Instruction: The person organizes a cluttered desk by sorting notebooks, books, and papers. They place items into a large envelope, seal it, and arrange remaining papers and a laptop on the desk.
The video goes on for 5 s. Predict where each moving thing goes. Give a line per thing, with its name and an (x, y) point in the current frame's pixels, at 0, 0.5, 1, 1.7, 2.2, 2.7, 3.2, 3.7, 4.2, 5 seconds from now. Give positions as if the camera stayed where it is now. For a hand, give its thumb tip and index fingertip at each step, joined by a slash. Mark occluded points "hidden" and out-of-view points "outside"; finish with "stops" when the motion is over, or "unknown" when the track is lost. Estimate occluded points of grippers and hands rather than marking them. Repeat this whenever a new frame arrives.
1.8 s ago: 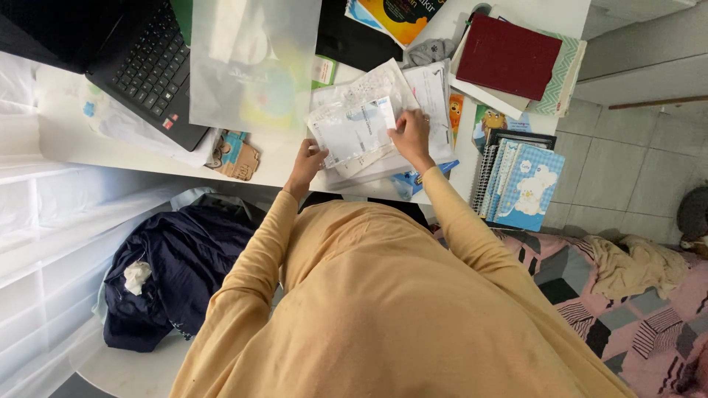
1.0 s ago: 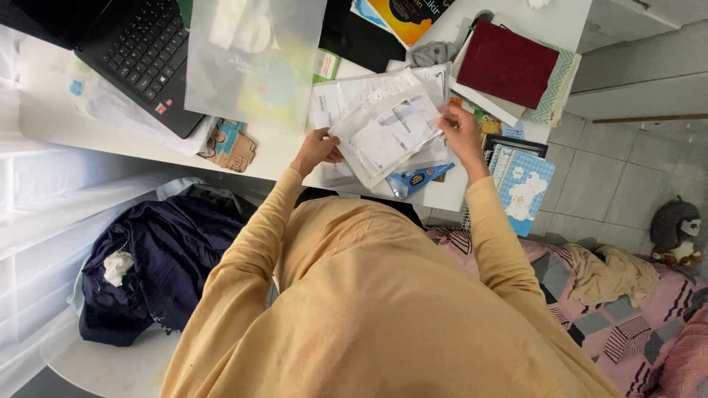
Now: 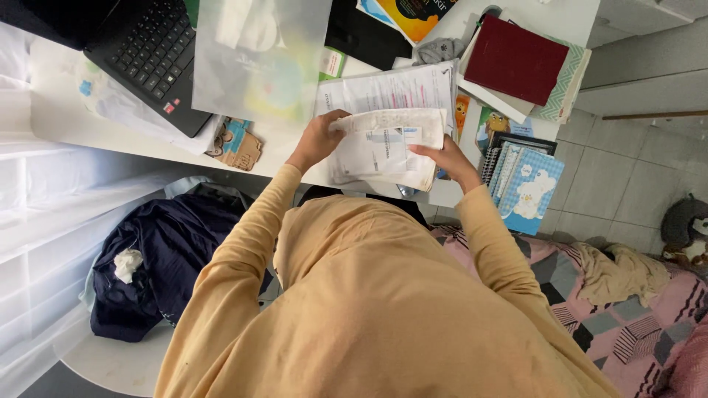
small bundle of papers in clear wrap: (387, 147) (429, 135) (461, 127) (438, 124) (413, 131) (421, 125) (441, 105) (431, 106) stops
frosted plastic zip pouch: (260, 46) (259, 46) (287, 65) (271, 104) (261, 95) (259, 101) (269, 101) (305, 118) (280, 130) (298, 121)
left hand: (343, 131)/(349, 112) (304, 94)/(307, 74) (313, 102)/(322, 98) (354, 120)/(345, 97) (368, 105)/(342, 92) (338, 106)/(341, 102) (345, 112)/(348, 102) (359, 149)/(358, 146) (339, 131)/(337, 113) (316, 116)/(333, 102)
right hand: (405, 147)/(420, 138) (450, 145)/(463, 132) (475, 141)/(492, 138) (447, 138)/(464, 135) (422, 158)/(432, 145) (440, 145)/(445, 135) (461, 131)/(486, 120) (386, 103)/(370, 104) (362, 126)/(351, 108) (446, 121)/(474, 93)

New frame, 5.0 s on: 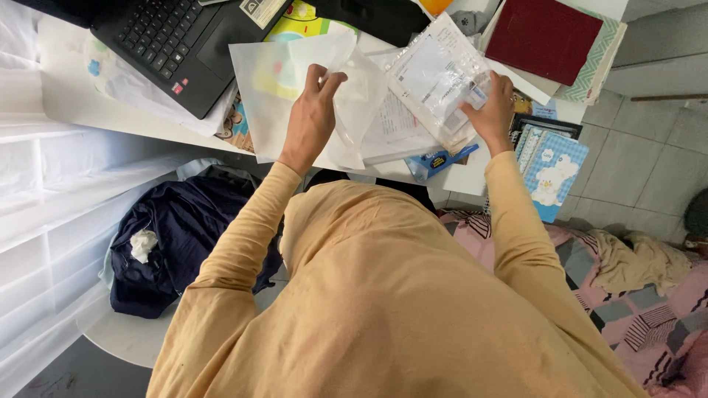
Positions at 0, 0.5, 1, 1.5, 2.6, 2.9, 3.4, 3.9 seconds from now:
small bundle of papers in clear wrap: (440, 82) (432, 91) (424, 81) (438, 118) (406, 132) (397, 134) (392, 110) (389, 101)
frosted plastic zip pouch: (304, 99) (296, 97) (310, 98) (308, 103) (293, 79) (286, 75) (296, 63) (284, 58)
left hand: (324, 94)/(341, 79) (322, 117)/(332, 85) (344, 100)/(348, 81) (361, 88)/(356, 93) (360, 69)/(355, 72) (350, 50)/(345, 58) (380, 71)/(375, 65) (367, 62)/(357, 68)
right hand: (460, 101)/(490, 71) (450, 105)/(467, 89) (447, 95)/(453, 79) (465, 131)/(464, 119) (420, 132)/(405, 119) (414, 132)/(416, 133) (405, 91)/(399, 82) (396, 123)/(399, 109)

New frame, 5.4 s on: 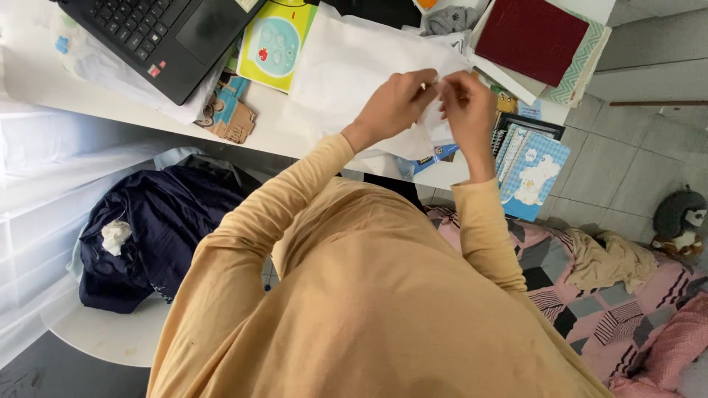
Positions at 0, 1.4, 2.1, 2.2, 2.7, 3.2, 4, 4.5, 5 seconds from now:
small bundle of papers in clear wrap: (360, 80) (376, 72) (375, 66) (375, 66) (392, 83) (384, 89) outside outside outside
frosted plastic zip pouch: (374, 86) (391, 85) (384, 86) (385, 85) (406, 94) (397, 99) (459, 54) outside outside
left hand: (439, 84)/(423, 97) (376, 129)/(382, 105) (439, 150)/(433, 153) (439, 151)/(433, 155) (449, 165)/(439, 174) (333, 90)/(331, 86) (390, 60)/(401, 91) outside outside
right hand: (449, 91)/(445, 98) (439, 132)/(439, 150) (455, 130)/(453, 147) (460, 122)/(457, 139) (505, 61)/(502, 88) (437, 132)/(439, 129) (493, 46)/(491, 36) outside outside

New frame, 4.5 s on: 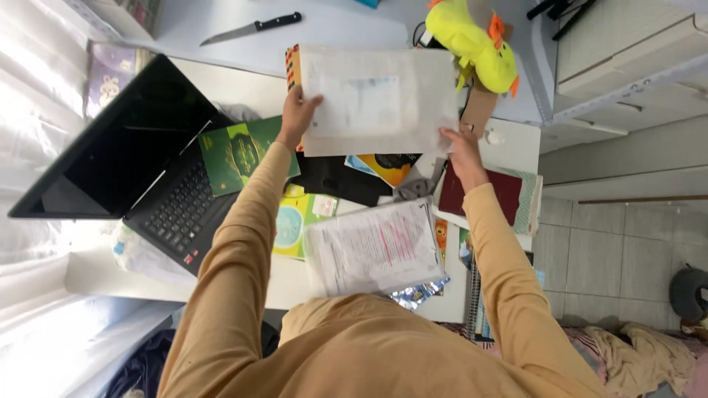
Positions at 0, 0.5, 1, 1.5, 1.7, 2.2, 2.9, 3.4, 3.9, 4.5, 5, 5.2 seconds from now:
small bundle of papers in clear wrap: (360, 105) (364, 102) (352, 108) (346, 112) (346, 112) (346, 112) (346, 112) (346, 112) (346, 112) hidden hidden hidden
frosted plastic zip pouch: (378, 102) (376, 102) (360, 108) (359, 117) (359, 117) (359, 117) (359, 117) (359, 117) (359, 117) (359, 117) hidden hidden
plastic sleeve of pink-highlighted documents: (374, 248) (374, 248) (374, 248) (374, 248) (377, 262) (377, 255) (385, 226) (373, 265) (385, 262) (386, 140) (370, 112) (375, 119)
stack of brown striped-edge envelopes: (294, 69) (294, 69) (294, 69) (294, 69) (294, 69) (294, 69) (294, 69) (294, 69) (294, 69) (294, 69) (294, 69) (363, 115)
left hand: (325, 100)/(314, 88) (329, 108)/(322, 107) (305, 117)/(293, 116) (309, 203)/(310, 195) (329, 248)/(331, 238) (316, 257)/(327, 242) (337, 255)/(333, 239) (378, 298)/(376, 293) (376, 289)/(382, 290) (300, 188)/(295, 176) (316, 161)/(300, 147) (321, 132)/(296, 117)
right hand: (438, 128)/(449, 119) (423, 133)/(429, 129) (411, 143)/(415, 140) (437, 218)/(434, 213) (434, 254)/(442, 242) (427, 275)/(433, 253) (432, 294)/(434, 273) (419, 304)/(413, 271) (403, 305)/(401, 289) (407, 181)/(405, 190) (382, 159)/(377, 162) (376, 157)/(370, 162)

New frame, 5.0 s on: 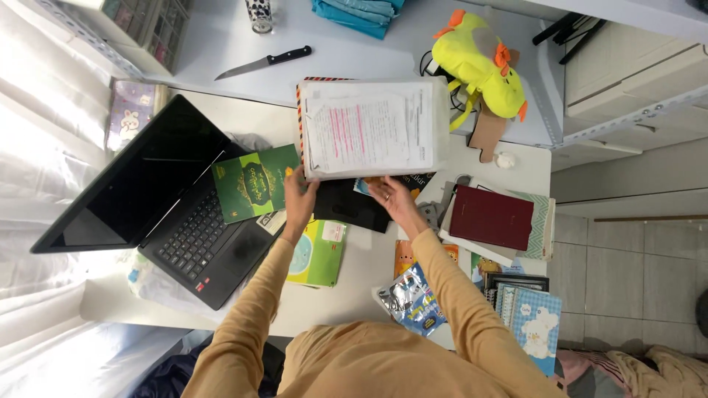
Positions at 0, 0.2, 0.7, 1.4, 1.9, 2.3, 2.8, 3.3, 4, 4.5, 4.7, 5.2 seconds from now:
plastic sleeve of pink-highlighted documents: (373, 128) (378, 134) (371, 136) (382, 154) (389, 204) (386, 204) (393, 214) (429, 319) (407, 343) (401, 232) (401, 241) (415, 237)
stack of brown striped-edge envelopes: (302, 111) (364, 130) (363, 124) (369, 147) (376, 202) (378, 205) (390, 214) (440, 296) (436, 331) (428, 281) hidden hidden
left hand: (319, 177)/(303, 164) (323, 150)/(299, 136) (334, 121)/(300, 128) (352, 166)/(328, 157) (339, 245)/(342, 254) (363, 202)/(331, 199) (368, 233)/(337, 204) (378, 304)/(360, 243) (360, 298)/(359, 264) (379, 272)/(359, 257) (399, 291)/(371, 269) (428, 285)/(393, 264)
right hand: (385, 174)/(380, 177) (379, 173)/(373, 178) (371, 170)/(365, 174) (391, 173)/(382, 182) (397, 224)/(402, 229) (402, 221)/(403, 229) (402, 255)/(414, 238) (421, 298)/(434, 275) (400, 266)/(418, 247) (440, 263)/(442, 252) (446, 274)/(450, 256) (568, 209)/(559, 209)

